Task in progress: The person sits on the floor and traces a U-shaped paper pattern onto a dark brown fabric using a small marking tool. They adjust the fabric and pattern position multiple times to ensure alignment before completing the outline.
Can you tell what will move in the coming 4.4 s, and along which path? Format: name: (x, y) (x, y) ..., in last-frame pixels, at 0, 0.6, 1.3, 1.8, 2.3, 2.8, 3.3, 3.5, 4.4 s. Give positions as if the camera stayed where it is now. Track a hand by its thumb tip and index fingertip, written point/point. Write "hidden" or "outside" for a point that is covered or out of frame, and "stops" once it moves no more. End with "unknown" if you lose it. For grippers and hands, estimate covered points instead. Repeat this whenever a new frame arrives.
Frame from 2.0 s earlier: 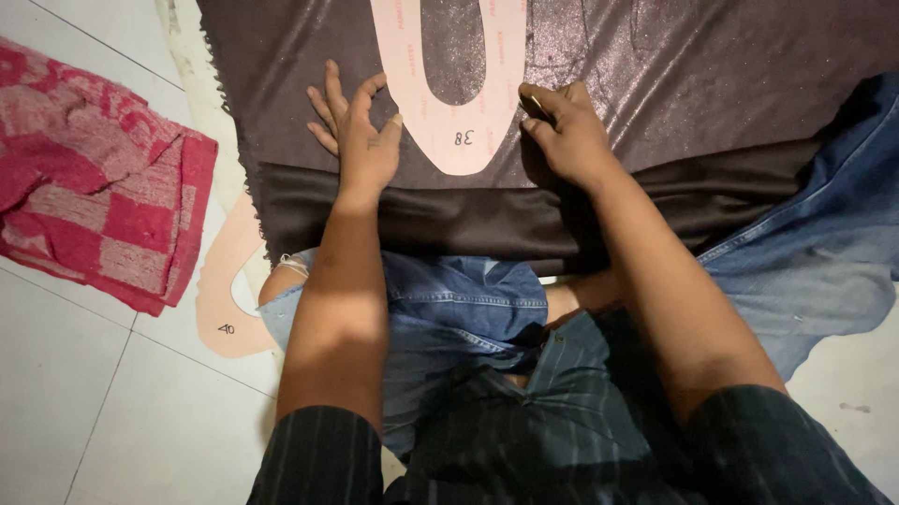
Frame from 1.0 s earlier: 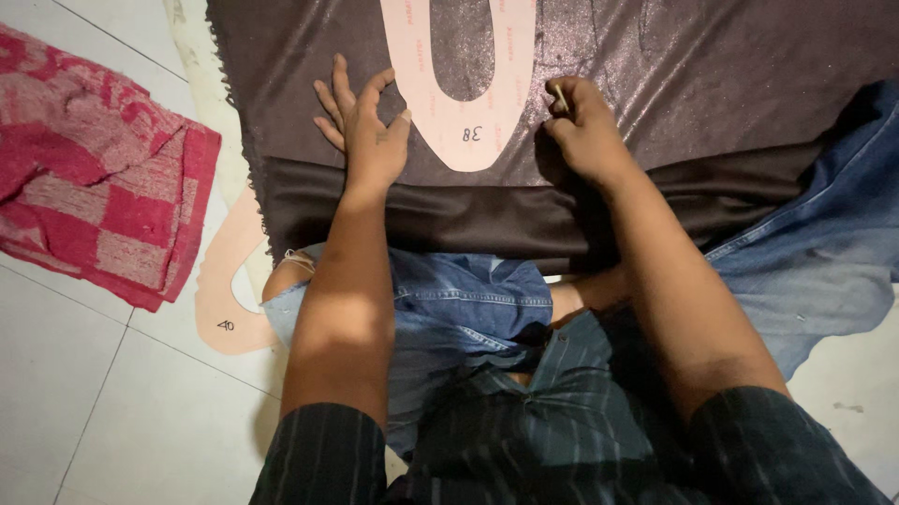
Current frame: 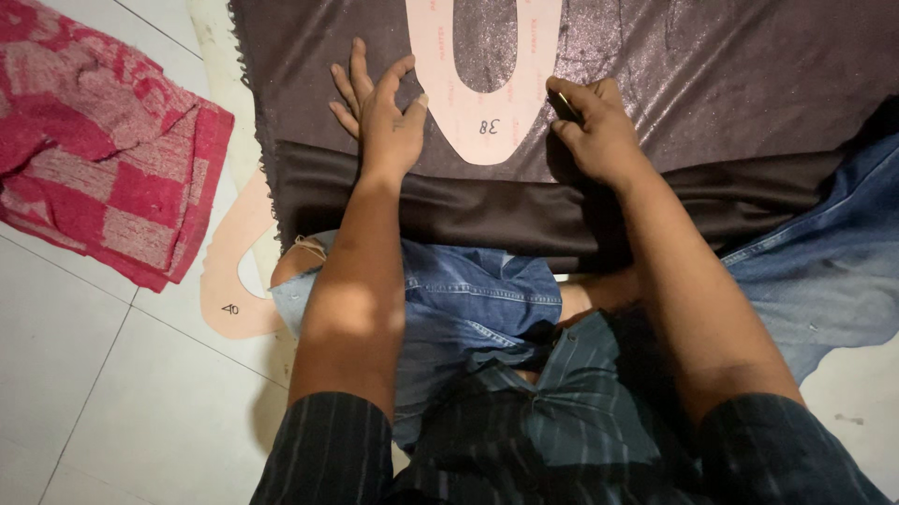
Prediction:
pink U-shaped paper pattern marked 38: (485, 108) (483, 108) (485, 108) (487, 108) (485, 108) (481, 99) (403, 55) stops
thin yellow marking tool: (569, 105) (565, 104) (569, 96) (565, 98) (564, 98) (580, 69) (447, 109) (451, 116) (442, 89)
left hand: (426, 98)/(417, 58) (426, 102)/(416, 62) (429, 99)/(417, 58) (431, 97)/(420, 55) (427, 102)/(419, 62) (486, 135)/(476, 102) (513, 175)/(502, 146) (517, 172)/(508, 149) (512, 177)/(512, 173)
right hand: (558, 126)/(554, 82) (557, 127)/(554, 83) (557, 125)/(558, 78) (551, 129)/(555, 80) (553, 129)/(557, 81) (562, 78)/(562, 68) (448, 109)/(450, 100) (455, 111)/(451, 104) (457, 92)/(452, 86)

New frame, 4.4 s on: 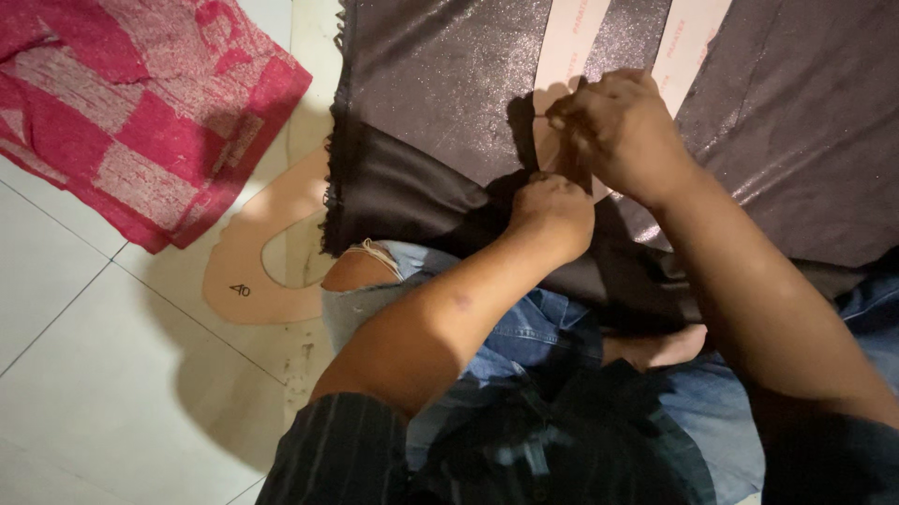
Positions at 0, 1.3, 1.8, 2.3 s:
thin yellow marking tool: (548, 116) (548, 92) (561, 80) outside
left hand: (571, 214)/(567, 207) (581, 191)/(570, 169) (585, 189)/(574, 143) (589, 186)/(572, 120)
right hand: (562, 124)/(561, 117) (574, 96)/(570, 84) (571, 74)/(573, 67) (597, 10)/(596, 2)

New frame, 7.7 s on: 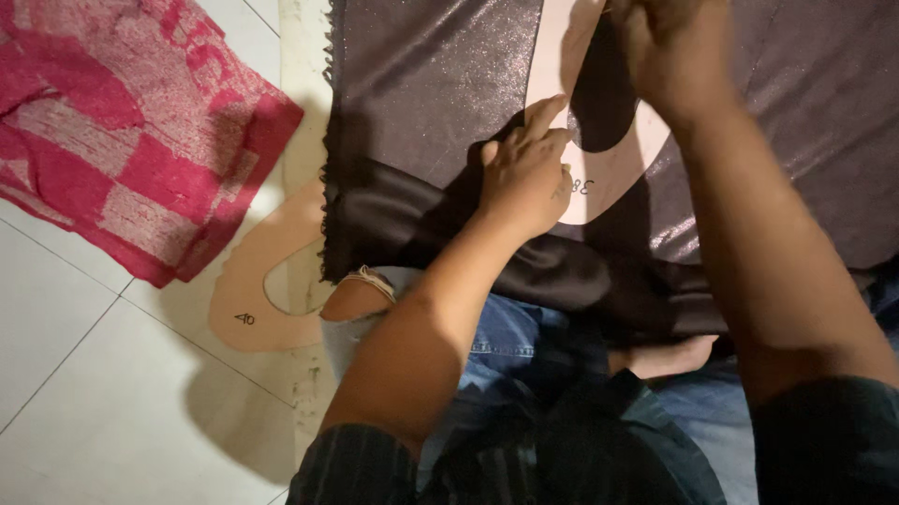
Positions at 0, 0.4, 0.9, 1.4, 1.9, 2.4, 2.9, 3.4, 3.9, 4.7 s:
thin yellow marking tool: (608, 8) (582, 109) (592, 150) (665, 119) (653, 141) (674, 154) (577, 119) (661, 103) (669, 83) hidden
left hand: (561, 176)/(567, 138) (553, 162)/(560, 115) (552, 159)/(557, 130) (554, 159)/(556, 131) (554, 164)/(552, 115) (554, 161)/(552, 113) (551, 166)/(554, 113) (554, 179)/(559, 109) stops
right hand: (623, 11)/(611, 7) (588, 127)/(586, 115) (608, 159)/(608, 152) (656, 126)/(654, 123) (655, 144)/(652, 139) (656, 152)/(650, 149) (589, 134)/(586, 125) (668, 104)/(664, 99) (682, 76)/(671, 82) (700, 10)/(683, 15)

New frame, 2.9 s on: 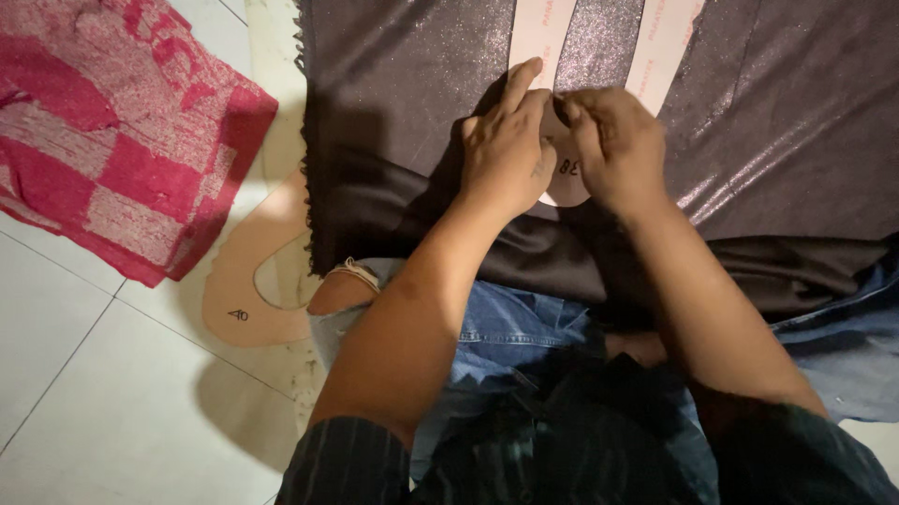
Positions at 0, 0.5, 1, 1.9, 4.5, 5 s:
thin yellow marking tool: (563, 97) (651, 75) (659, 53) hidden hidden hidden
right hand: (576, 112)/(573, 102) (658, 76)/(654, 71) (672, 45)/(661, 52) outside unknown

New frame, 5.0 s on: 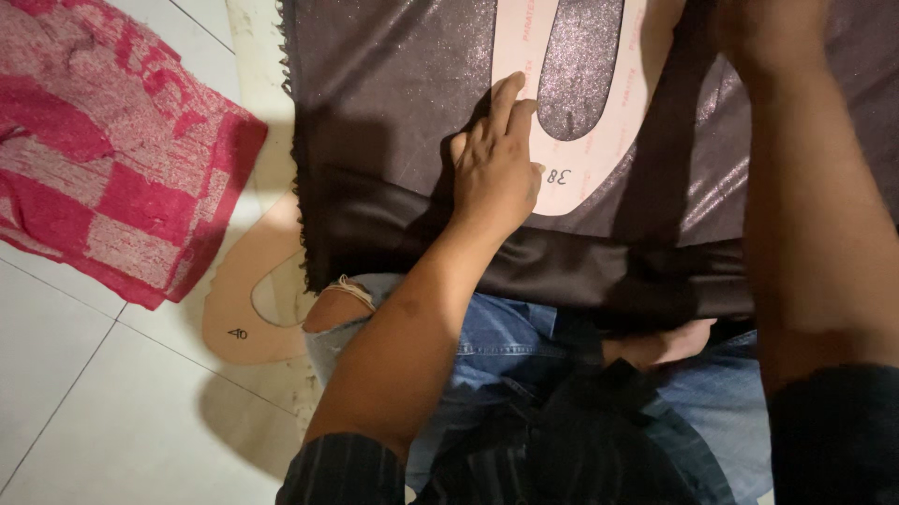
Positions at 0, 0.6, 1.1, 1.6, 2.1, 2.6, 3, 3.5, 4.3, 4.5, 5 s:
thin yellow marking tool: hidden hidden (661, 269) (588, 278) (580, 284) (638, 284) (724, 253) (703, 298) (707, 242) (755, 191) outside
left hand: (533, 173)/(528, 103) (533, 168)/(530, 102) (606, 252)/(611, 247) (585, 263)/(593, 245) (578, 271)/(583, 259) (597, 301)/(591, 305) (636, 342)/(626, 341) (660, 332)/(660, 320) (598, 242)/(608, 211) (579, 178)/(635, 92) (567, 169)/(645, 36)

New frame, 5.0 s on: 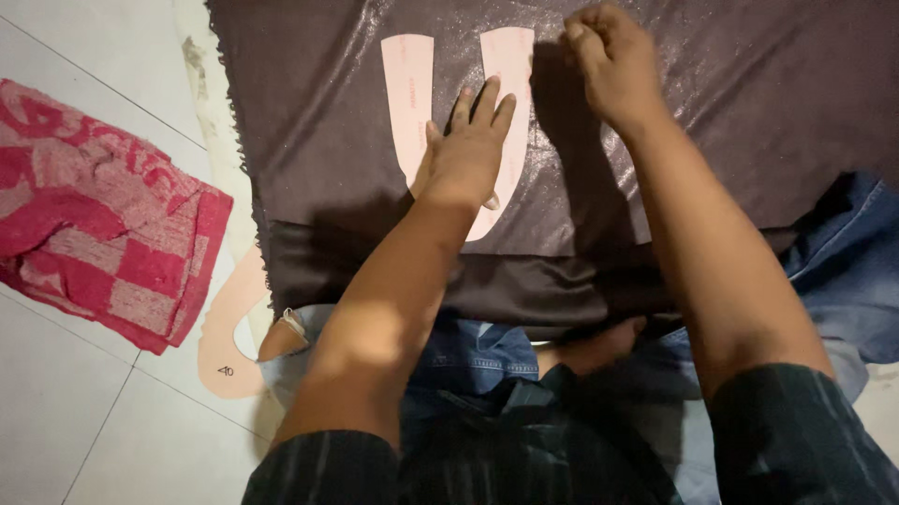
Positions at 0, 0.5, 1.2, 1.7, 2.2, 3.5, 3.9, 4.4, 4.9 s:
thin yellow marking tool: (570, 32) (545, 31) (540, 40) (535, 77) (535, 58) (527, 156) (528, 143) (535, 95) (523, 160)
right hand: (567, 9)/(560, 11) (543, 7)/(539, 0) (543, 29)/(542, 22) (537, 72)/(539, 63) (536, 53)/(535, 50) (532, 157)/(532, 151) (541, 152)/(537, 147) (552, 102)/(544, 95) (525, 164)/(528, 158)

